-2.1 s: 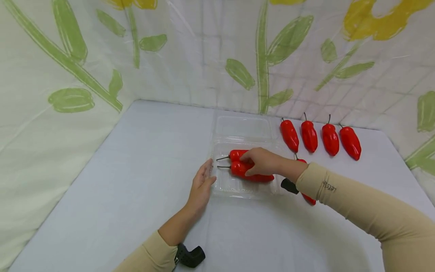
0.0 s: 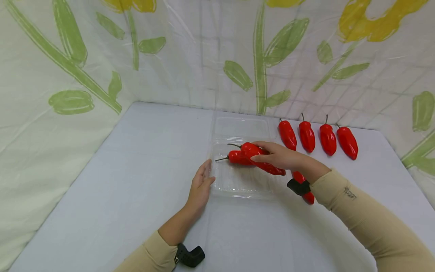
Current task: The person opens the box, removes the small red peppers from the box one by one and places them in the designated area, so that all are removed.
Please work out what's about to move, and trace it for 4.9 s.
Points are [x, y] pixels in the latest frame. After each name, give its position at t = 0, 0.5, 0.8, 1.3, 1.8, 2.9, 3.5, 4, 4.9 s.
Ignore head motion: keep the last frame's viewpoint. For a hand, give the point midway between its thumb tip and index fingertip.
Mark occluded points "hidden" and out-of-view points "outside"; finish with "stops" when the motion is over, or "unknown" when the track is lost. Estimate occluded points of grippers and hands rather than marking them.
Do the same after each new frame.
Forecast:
red pepper: [262, 159] [275, 157] [285, 160] [308, 171] [325, 173] [330, 179] [327, 180] stops
right hand: [249, 153] [264, 149] [278, 151] [302, 156] [321, 157] [328, 167] [324, 172] [325, 174] [326, 174]

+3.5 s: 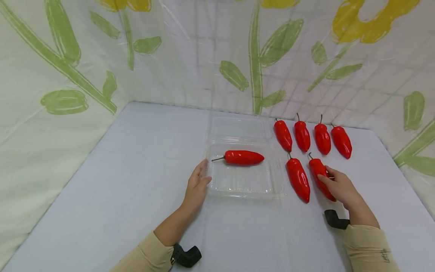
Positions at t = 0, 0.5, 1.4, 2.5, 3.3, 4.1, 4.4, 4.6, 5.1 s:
right hand: [319, 171] [319, 173] [321, 173] [310, 152] [270, 139] [239, 144] [236, 149] [236, 152] [240, 160]

